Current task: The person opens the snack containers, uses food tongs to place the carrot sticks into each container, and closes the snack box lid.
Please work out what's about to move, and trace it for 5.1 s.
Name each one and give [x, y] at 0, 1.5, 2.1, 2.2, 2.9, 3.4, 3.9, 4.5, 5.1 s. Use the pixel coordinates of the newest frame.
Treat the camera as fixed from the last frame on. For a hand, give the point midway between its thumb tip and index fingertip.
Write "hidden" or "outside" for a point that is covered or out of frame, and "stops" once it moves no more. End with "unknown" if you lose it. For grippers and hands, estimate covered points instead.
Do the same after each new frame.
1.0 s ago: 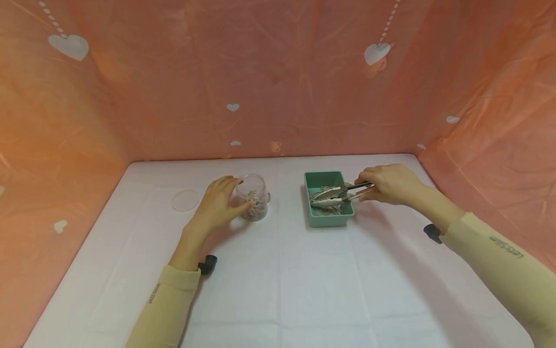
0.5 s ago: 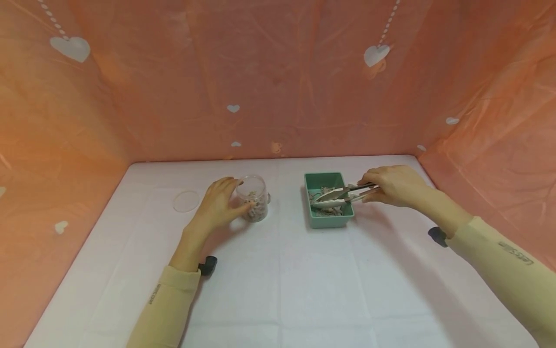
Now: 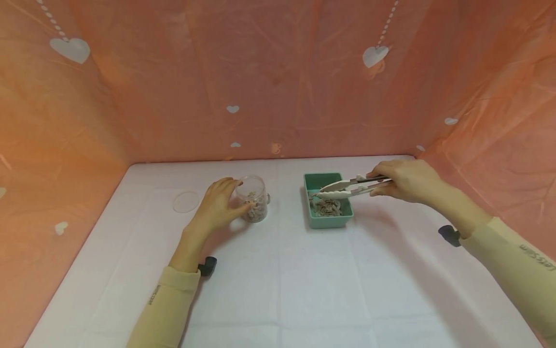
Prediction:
metal food tongs with white tips: [351, 187] [315, 158] [278, 169] [278, 170] [284, 169] [331, 170] [352, 184] [350, 191] [347, 191]
small bunch of pale snack sticks: [314, 196] [275, 169] [242, 184] [243, 185] hidden hidden hidden hidden hidden
right hand: [369, 189] [333, 157] [292, 169] [291, 170] [302, 170] [348, 175] [365, 183] [359, 188] [357, 190]

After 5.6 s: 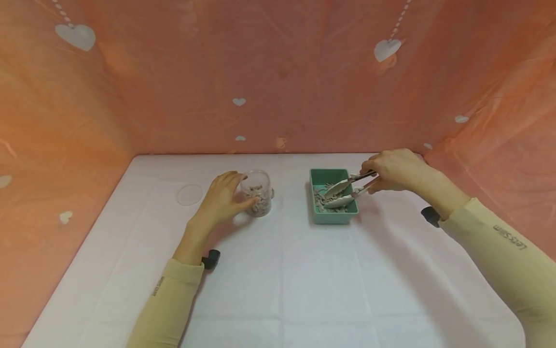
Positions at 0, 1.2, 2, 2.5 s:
metal food tongs with white tips: [352, 188] [353, 188] [361, 178] [362, 171]
small bunch of pale snack sticks: hidden [323, 198] [323, 187] [322, 178]
right hand: [364, 187] [368, 188] [376, 180] [379, 173]

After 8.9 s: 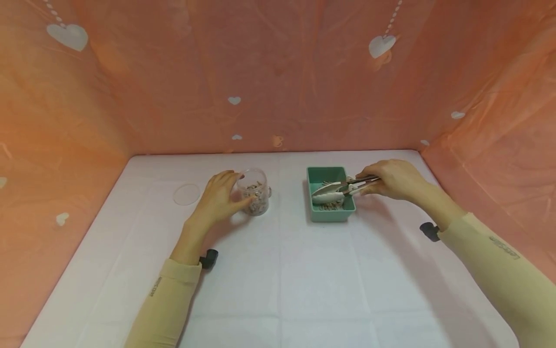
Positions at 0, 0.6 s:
metal food tongs with white tips: [346, 189] [357, 174]
small bunch of pale snack sticks: [315, 198] [318, 182]
right hand: [358, 187] [369, 174]

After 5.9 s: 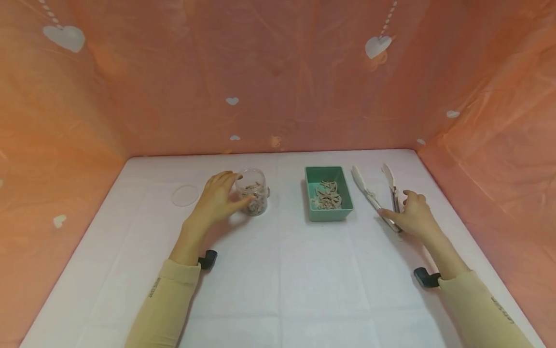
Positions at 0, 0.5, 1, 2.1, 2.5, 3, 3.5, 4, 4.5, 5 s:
round clear plastic lid: [185, 194] [185, 194] [185, 194] [185, 194] [185, 195] [187, 194] [196, 179] [229, 174] [247, 177] [249, 179]
left hand: [243, 188] [243, 187] [242, 186] [187, 183] [181, 195] [186, 196] [202, 176] [233, 171] [244, 178] [247, 181]
right hand: [390, 201] [336, 170] [274, 178] [252, 187] stops

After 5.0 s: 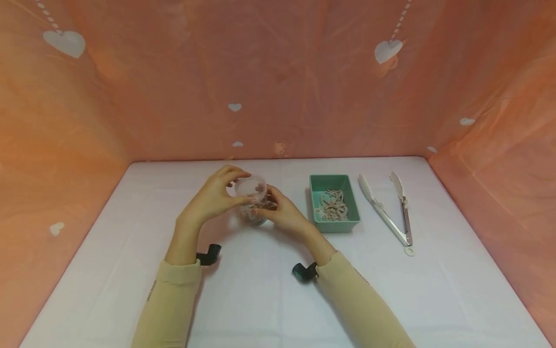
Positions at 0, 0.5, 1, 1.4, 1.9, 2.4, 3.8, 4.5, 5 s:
clear plastic snack jar: [255, 202] [254, 202] [254, 202] [255, 203] [256, 205] [262, 206] [262, 203] [263, 203] [266, 196]

